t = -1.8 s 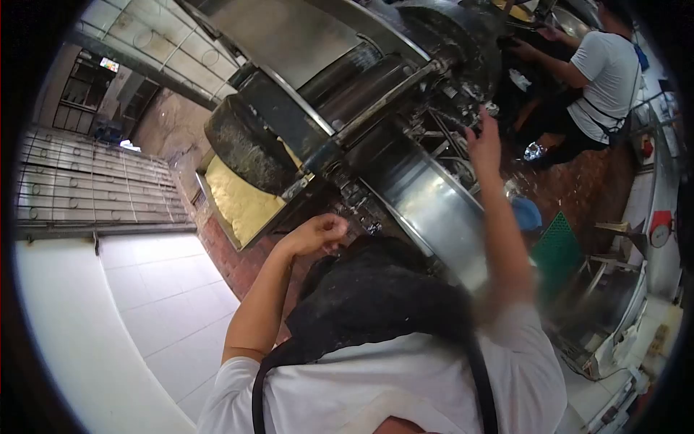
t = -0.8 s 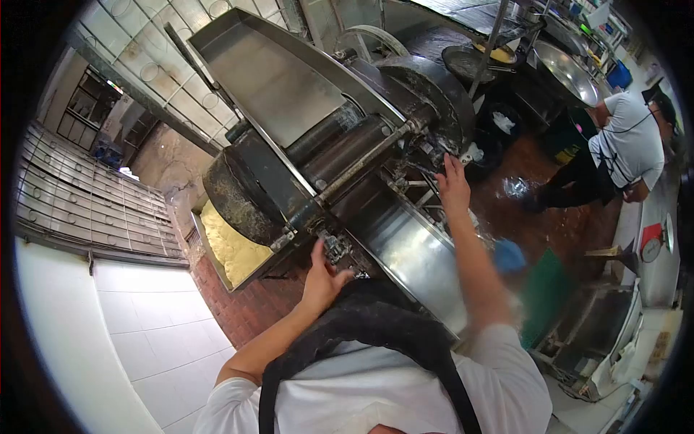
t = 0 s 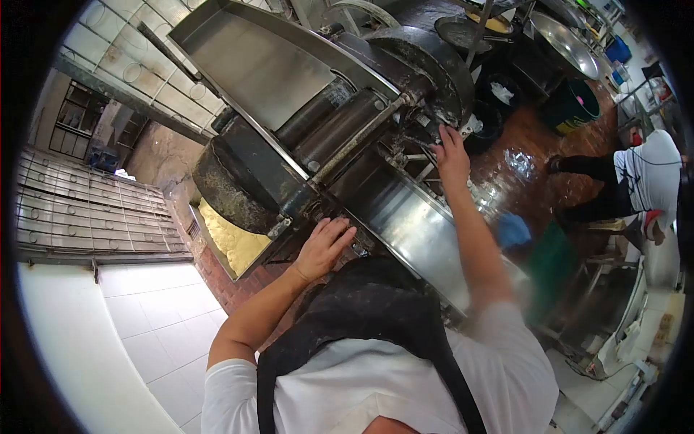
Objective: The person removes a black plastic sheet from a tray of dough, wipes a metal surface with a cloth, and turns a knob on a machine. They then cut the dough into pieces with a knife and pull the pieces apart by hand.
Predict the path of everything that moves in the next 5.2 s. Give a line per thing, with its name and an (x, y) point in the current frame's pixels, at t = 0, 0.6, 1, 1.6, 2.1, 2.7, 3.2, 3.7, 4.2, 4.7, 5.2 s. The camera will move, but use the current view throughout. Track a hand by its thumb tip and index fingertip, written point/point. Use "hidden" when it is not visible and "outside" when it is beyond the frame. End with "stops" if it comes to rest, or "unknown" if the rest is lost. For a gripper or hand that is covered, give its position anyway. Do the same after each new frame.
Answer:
left hand: (340, 246)/(354, 228) (348, 239)/(357, 221) (326, 249)/(346, 236) (341, 244)/(353, 222) (343, 237)/(348, 225) (339, 240)/(352, 226) (343, 242)/(358, 220) (347, 247)/(354, 226) (349, 237)/(359, 225) (360, 229)/(360, 225) (361, 223)/(359, 221)
right hand: (437, 142)/(442, 123) (444, 126)/(436, 130) (437, 142)/(443, 123) (448, 123)/(438, 133) (441, 127)/(445, 122) (438, 137)/(443, 121) (449, 118)/(436, 127) stops

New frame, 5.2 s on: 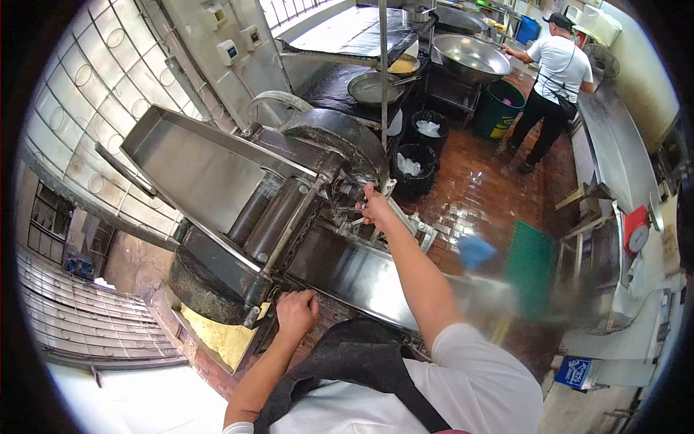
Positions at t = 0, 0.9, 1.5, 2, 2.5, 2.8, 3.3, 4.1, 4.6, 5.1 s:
left hand: (315, 295)/(313, 294) (313, 295)/(313, 292) (307, 314)/(315, 299) (284, 304)/(288, 310) (296, 293)/(302, 296) (293, 296)/(300, 296) (304, 315)/(303, 317) (302, 302)/(303, 310) stops
right hand: (368, 178)/(361, 189) (369, 179)/(360, 191) (368, 180)/(359, 189) (373, 190)/(348, 207) (358, 186)/(352, 191) (367, 202)/(369, 192) (357, 199)/(361, 201) (373, 181)/(357, 208) stops

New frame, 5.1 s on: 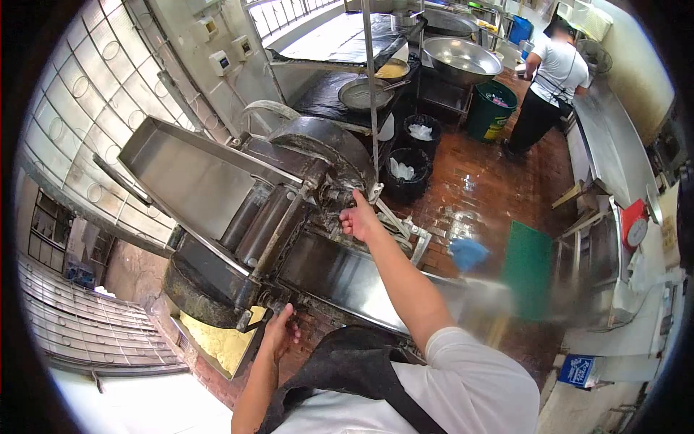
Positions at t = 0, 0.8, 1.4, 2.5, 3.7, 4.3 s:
left hand: (288, 304)/(293, 312) (287, 302)/(292, 311) (289, 303)/(292, 311) (287, 302)/(293, 312) (282, 307)/(291, 309) (285, 322)/(283, 306)
right hand: (356, 186)/(345, 212) (354, 187)/(346, 211) (354, 187)/(345, 211) (356, 187)/(345, 212) (349, 199)/(360, 200) (351, 203)/(358, 194)

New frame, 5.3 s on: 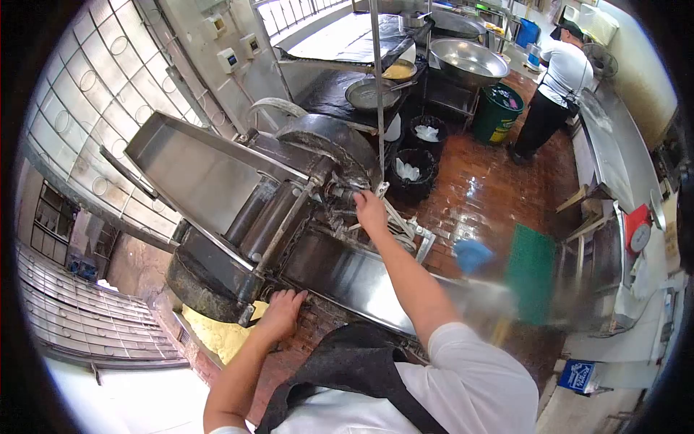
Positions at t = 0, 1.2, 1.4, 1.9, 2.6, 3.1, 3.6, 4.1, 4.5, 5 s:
left hand: (292, 312)/(303, 288) (286, 299)/(288, 303) (291, 294)/(294, 301) (286, 294)/(293, 301) (292, 298)/(292, 294) (300, 315)/(289, 310) (298, 310)/(300, 312) (290, 309)/(291, 313) (297, 307)/(301, 314) (303, 318)/(302, 309)
right hand: (355, 193)/(362, 192) (366, 187)/(335, 204) (366, 183)/(336, 193) (365, 182)/(346, 183) (362, 192)/(349, 212) (354, 204)/(361, 189) (348, 205)/(356, 193) (352, 200)/(355, 197) (355, 198)/(354, 210) (353, 202)/(361, 192)

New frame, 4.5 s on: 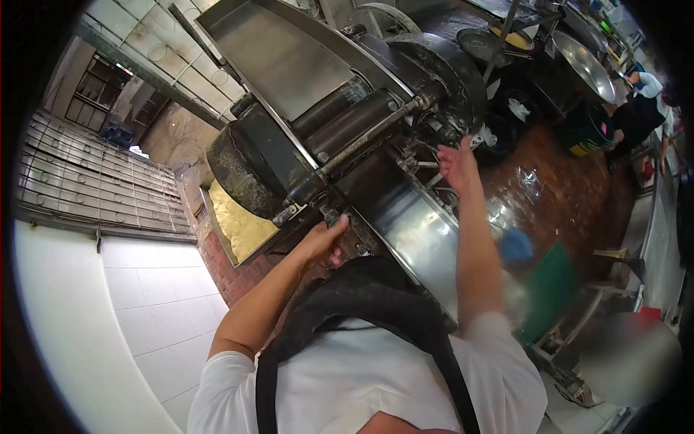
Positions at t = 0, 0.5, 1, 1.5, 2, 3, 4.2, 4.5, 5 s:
left hand: (347, 227)/(347, 235) (348, 240)/(348, 229) (349, 237)/(353, 226) (339, 212)/(347, 216) (340, 216)/(347, 218) (326, 122)/(322, 122) (335, 219)/(343, 224) (295, 255)/(303, 253) (232, 250)/(237, 247)
right hand: (452, 139)/(443, 149) (447, 141)/(458, 135) (443, 140)/(451, 143) (445, 140)/(457, 126) (447, 143)/(453, 127) (343, 104)/(351, 104) (440, 145)/(455, 131) (408, 231)/(414, 226) (298, 255)/(309, 250)

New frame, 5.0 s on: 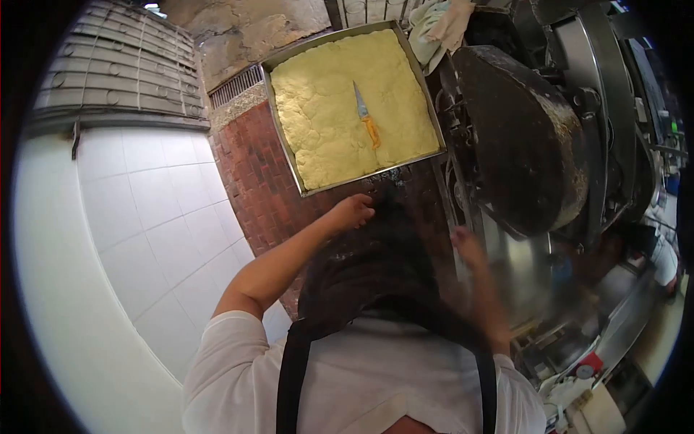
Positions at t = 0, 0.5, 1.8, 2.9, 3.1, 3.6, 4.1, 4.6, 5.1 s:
knife with orange handle: (365, 116) (365, 116) (365, 116) (303, 70) (294, 55) (289, 43) (288, 43) (291, 50) (299, 70)
left hand: (374, 210)/(372, 200) (286, 138)/(274, 135) (284, 135)/(275, 128) (280, 93)/(279, 92) (279, 95)/(278, 94) (277, 92)/(277, 93) (275, 87)/(278, 90) (275, 87)/(278, 91) (293, 43)/(293, 48)
right hand: (451, 233)/(456, 227) (405, 163)/(412, 171) (389, 145)/(394, 144) (299, 72)/(307, 71) (289, 54)/(298, 57) (286, 42)/(289, 47) (284, 40)/(293, 41) (287, 48)/(291, 50) (293, 65)/(294, 71)

